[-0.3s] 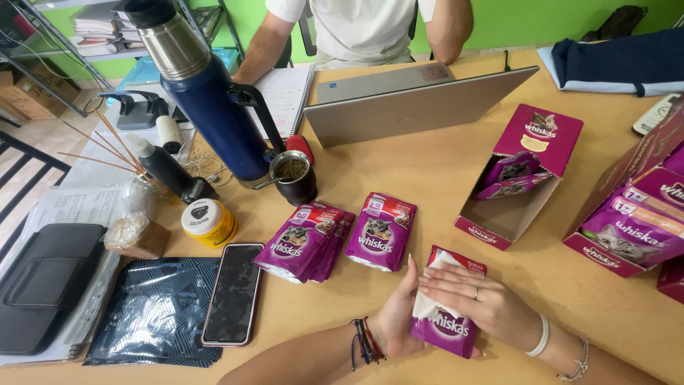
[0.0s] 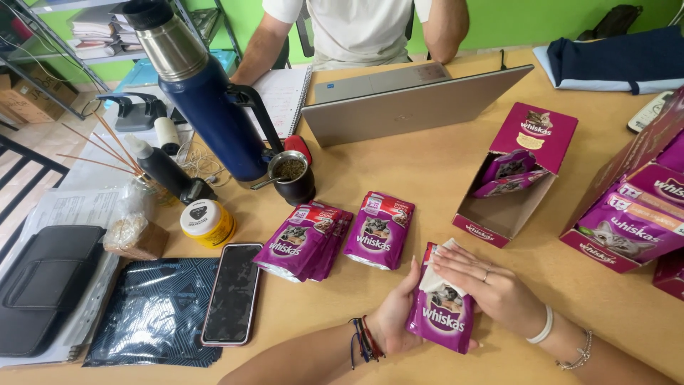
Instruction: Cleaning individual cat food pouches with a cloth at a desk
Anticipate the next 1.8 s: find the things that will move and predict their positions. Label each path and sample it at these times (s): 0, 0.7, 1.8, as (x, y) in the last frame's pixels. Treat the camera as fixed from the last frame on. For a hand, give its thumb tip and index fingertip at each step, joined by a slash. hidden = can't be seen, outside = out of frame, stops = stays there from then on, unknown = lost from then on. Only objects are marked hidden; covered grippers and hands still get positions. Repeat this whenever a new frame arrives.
white cleaning cloth: (441, 268) (446, 276) (431, 306)
left hand: (416, 256)/(471, 270) (416, 255)/(465, 264) (417, 257)/(458, 277)
right hand: (455, 281)/(434, 267) (459, 300)/(439, 276) (435, 324)/(415, 311)

